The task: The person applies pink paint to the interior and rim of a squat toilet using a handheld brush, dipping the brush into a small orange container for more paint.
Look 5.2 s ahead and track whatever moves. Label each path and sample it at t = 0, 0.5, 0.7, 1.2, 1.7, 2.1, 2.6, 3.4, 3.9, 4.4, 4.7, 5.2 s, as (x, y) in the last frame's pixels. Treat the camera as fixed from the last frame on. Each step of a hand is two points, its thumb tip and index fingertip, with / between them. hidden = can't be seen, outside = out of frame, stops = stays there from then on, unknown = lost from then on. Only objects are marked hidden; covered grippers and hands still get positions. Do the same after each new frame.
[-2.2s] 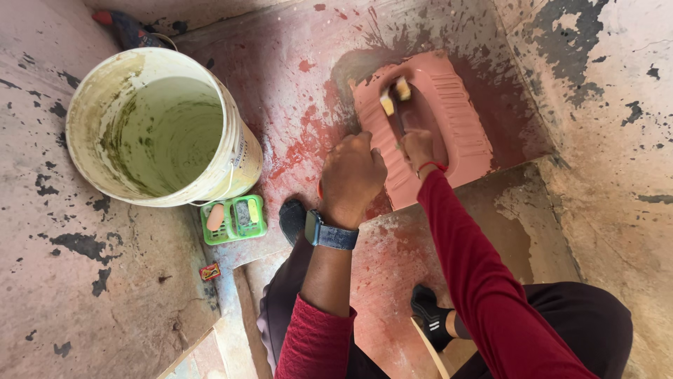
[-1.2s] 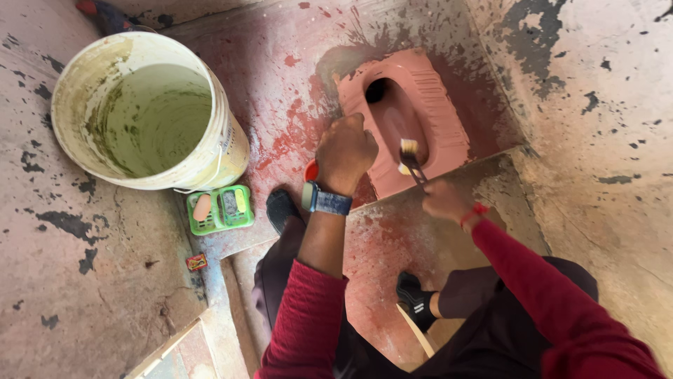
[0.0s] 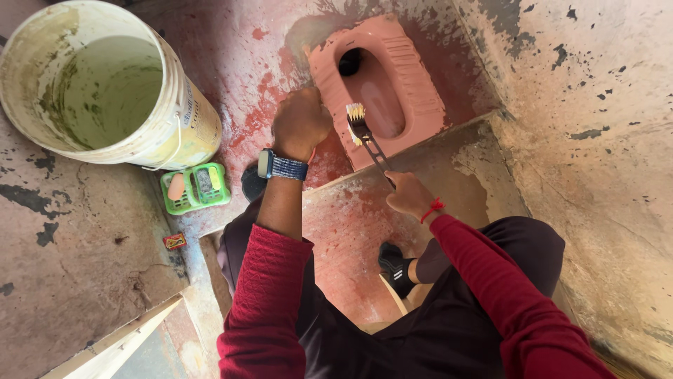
dark toilet brush with pale bristles: (369, 142) (337, 100) (328, 78) (321, 65) (368, 41) (434, 64) (429, 140) (430, 119) (434, 123) (431, 163) (441, 149) (440, 128)
left hand: (320, 108)/(318, 107) (296, 93)/(294, 90) (291, 87)/(288, 88) (303, 86)/(302, 87) (306, 80)/(305, 83) (322, 84)/(317, 87) (334, 103)/(332, 104) (347, 150)/(342, 152) (344, 135)/(340, 137) (356, 134)/(352, 135) (361, 138)/(358, 139) (362, 138)/(358, 139)
right hand: (394, 195)/(387, 172) (352, 148)/(350, 132) (343, 125)/(342, 108) (325, 117)/(336, 111) (373, 85)/(377, 81) (432, 110)/(438, 98) (449, 180)/(445, 166) (448, 158)/(444, 145) (440, 166)/(443, 152) (439, 173)/(435, 175) (429, 168)/(430, 174) (414, 167)/(419, 170)

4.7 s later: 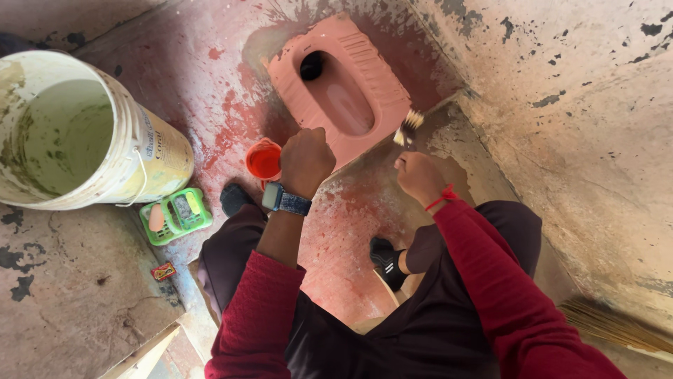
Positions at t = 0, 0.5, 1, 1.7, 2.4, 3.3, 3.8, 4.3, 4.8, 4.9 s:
dark toilet brush with pale bristles: (407, 140) (403, 120) (370, 150) (385, 142) (354, 182) (356, 154) (354, 154) (351, 161) (340, 166) (336, 174)
left hand: (322, 144)/(320, 146) (323, 144)/(320, 146) (322, 143)/(319, 144) (320, 148)/(318, 150) (314, 141)/(312, 142) stops
right hand: (398, 161)/(401, 166) (386, 161)/(391, 164) (351, 186)/(362, 196) (365, 167)/(374, 177) (343, 216)/(349, 218) (350, 206)/(359, 210) (361, 210)/(363, 210) (354, 214)/(356, 217) (349, 211)/(356, 211) (350, 217)/(352, 217)

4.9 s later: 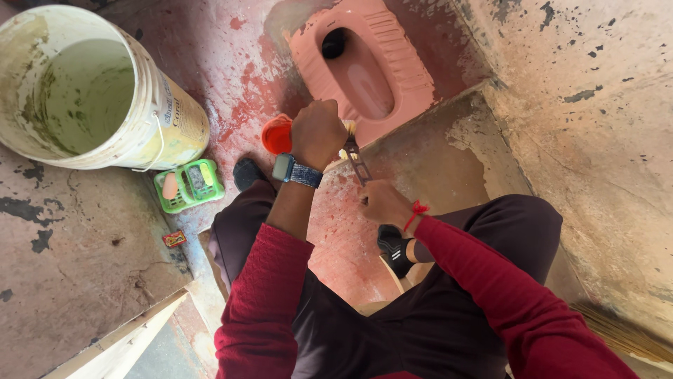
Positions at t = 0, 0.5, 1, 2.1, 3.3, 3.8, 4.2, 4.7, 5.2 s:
dark toilet brush with pale bristles: (355, 158) (357, 139) (368, 143) (357, 129) (347, 135) (344, 122) (346, 121) (351, 119) (357, 123)
left hand: (335, 118)/(333, 119) (334, 120)/(333, 121) (329, 116)/(327, 116) (326, 121)/(322, 111) (326, 126)/(323, 114) (331, 107)/(323, 97) (280, 69)/(286, 85) (258, 66)/(265, 84) (344, 123)/(341, 130)
right hand: (366, 202)/(368, 202) (369, 192)/(372, 195) (371, 196)/(371, 198) (367, 184)/(373, 185) (363, 184)/(363, 182) (369, 169)/(375, 168) (373, 172)/(378, 172) (375, 180)/(380, 180) (355, 160)/(355, 153)

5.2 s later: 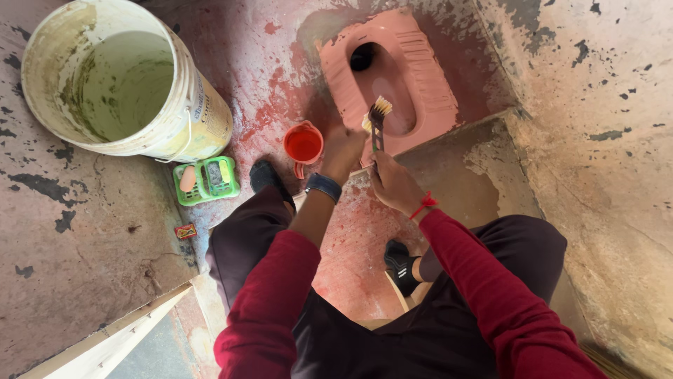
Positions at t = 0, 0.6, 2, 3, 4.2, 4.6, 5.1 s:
dark toilet brush with pale bristles: (377, 133) (378, 147) (366, 140) (360, 131) (374, 133) (379, 134) (360, 103)
left hand: (364, 131)/(360, 138) (363, 164)/(365, 167) (350, 170)/(346, 166) (358, 147)/(354, 148) (362, 150)/(354, 153) (363, 157)/(358, 150) (340, 131)/(339, 117)
right hand: (372, 170)/(373, 163) (361, 193)/(357, 179) (438, 156)/(438, 148) (436, 159)/(436, 151) (424, 165)/(424, 158) (416, 167)/(418, 159) (423, 165)/(424, 158)

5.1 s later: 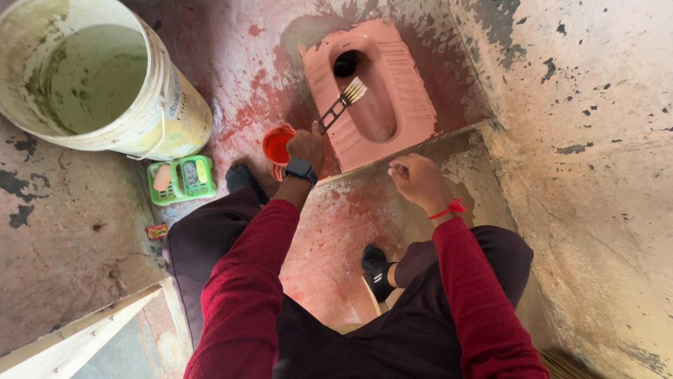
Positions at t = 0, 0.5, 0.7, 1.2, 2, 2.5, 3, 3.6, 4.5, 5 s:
dark toilet brush with pale bristles: (336, 109) (361, 144) (353, 142) (338, 157) (344, 152) (347, 155) (341, 153) (344, 159) (341, 154) (339, 160)
left hand: (316, 136)/(315, 122) (341, 169)/(336, 162) (335, 168)/(329, 159) (319, 179)/(317, 177) (329, 183)/(328, 174) (332, 186)/(330, 169) (329, 186)/(326, 178) (330, 193)/(326, 188) (322, 192)/(323, 178) (327, 199)/(324, 194)
right hand: (391, 172)/(393, 165) (405, 167)/(407, 158) (411, 169)/(412, 160) (404, 168)/(407, 161) stops

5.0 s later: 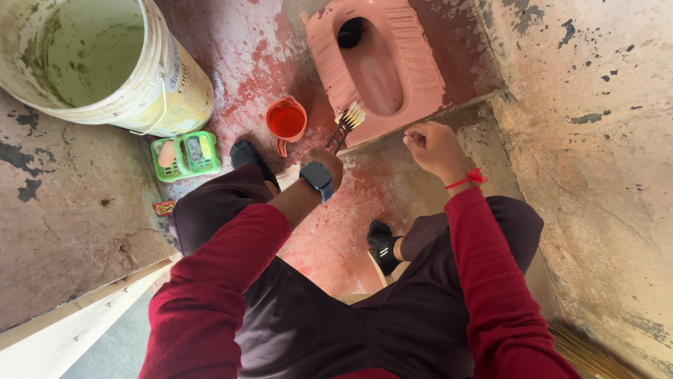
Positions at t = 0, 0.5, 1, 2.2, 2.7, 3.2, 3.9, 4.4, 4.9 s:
dark toilet brush with pale bristles: (341, 133) (349, 126) (347, 121) (427, 92) (413, 33) (414, 30) (412, 35) (410, 46) (428, 87)
left hand: (329, 173)/(325, 168) (324, 173)/(326, 164) (343, 163)/(336, 164) (335, 75)/(324, 76) (374, 80)/(366, 87) (433, 202)/(415, 197) (315, 36)/(312, 46) (321, 35)/(316, 45) (329, 41)/(326, 49)
right hand: (405, 139)/(408, 132) (405, 140)/(407, 132) (369, 154)/(363, 163) (438, 135)/(443, 131) (414, 85)/(419, 80) (415, 71)/(422, 68) (425, 79)/(429, 70) (429, 89)/(434, 80) (447, 124)/(451, 112)

